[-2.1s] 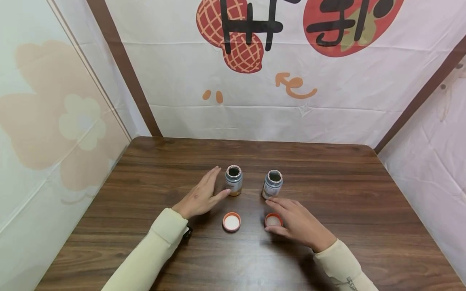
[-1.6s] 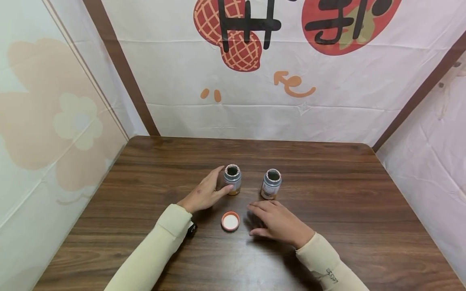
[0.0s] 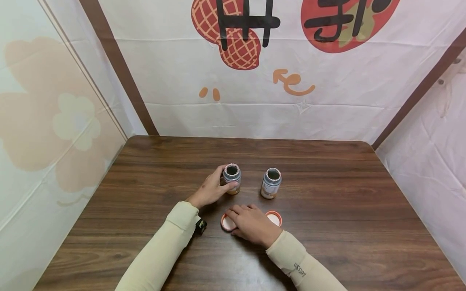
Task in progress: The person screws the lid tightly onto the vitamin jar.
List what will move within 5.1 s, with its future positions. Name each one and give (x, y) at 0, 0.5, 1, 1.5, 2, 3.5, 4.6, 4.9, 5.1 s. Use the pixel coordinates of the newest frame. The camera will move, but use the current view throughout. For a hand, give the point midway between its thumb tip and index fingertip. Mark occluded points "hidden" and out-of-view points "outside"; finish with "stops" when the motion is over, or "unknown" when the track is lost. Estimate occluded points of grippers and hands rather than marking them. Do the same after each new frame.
gray vitamin jar: (232, 179) (231, 180) (231, 182) (231, 185) (228, 188) (230, 193) stops
gray lid with orange and white inside: (229, 222) (229, 222) (230, 221) (234, 217) (239, 211) (245, 193) (236, 191) stops
left hand: (225, 174) (225, 175) (225, 177) (224, 180) (223, 184) (225, 191) stops
right hand: (219, 223) (219, 223) (218, 221) (223, 218) (227, 213) (232, 190) (224, 188) stops

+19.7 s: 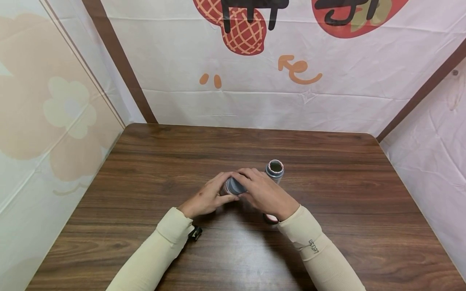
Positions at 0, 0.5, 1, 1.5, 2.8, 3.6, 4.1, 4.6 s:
gray vitamin jar: (227, 189) (228, 189) (229, 189) (231, 188) (214, 172) (209, 169) stops
gray lid with orange and white inside: (237, 185) (238, 185) (238, 184) (241, 182) (213, 160) (207, 156) stops
left hand: (230, 186) (230, 184) (230, 183) (229, 185) (205, 164) (198, 160) (197, 179) (213, 188)
right hand: (225, 186) (226, 184) (227, 184) (231, 183) (211, 180) (206, 175) (215, 181) (228, 192)

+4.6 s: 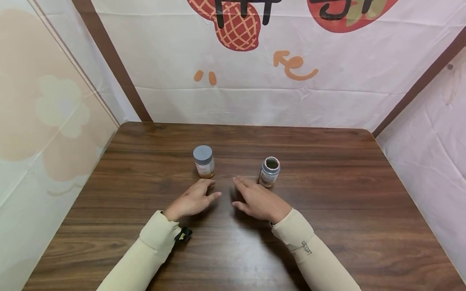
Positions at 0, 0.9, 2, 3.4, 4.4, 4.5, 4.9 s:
gray vitamin jar: (269, 173) (269, 173) (272, 172) (270, 173) (261, 176) stops
gray lid with orange and white inside: (268, 214) (268, 214) (268, 214) (271, 209) (271, 202) stops
left hand: (209, 186) (237, 175) (257, 168) (262, 170) (253, 172) stops
right hand: (224, 190) (244, 202) (256, 208) (259, 209) (259, 204) (259, 204) (258, 200)

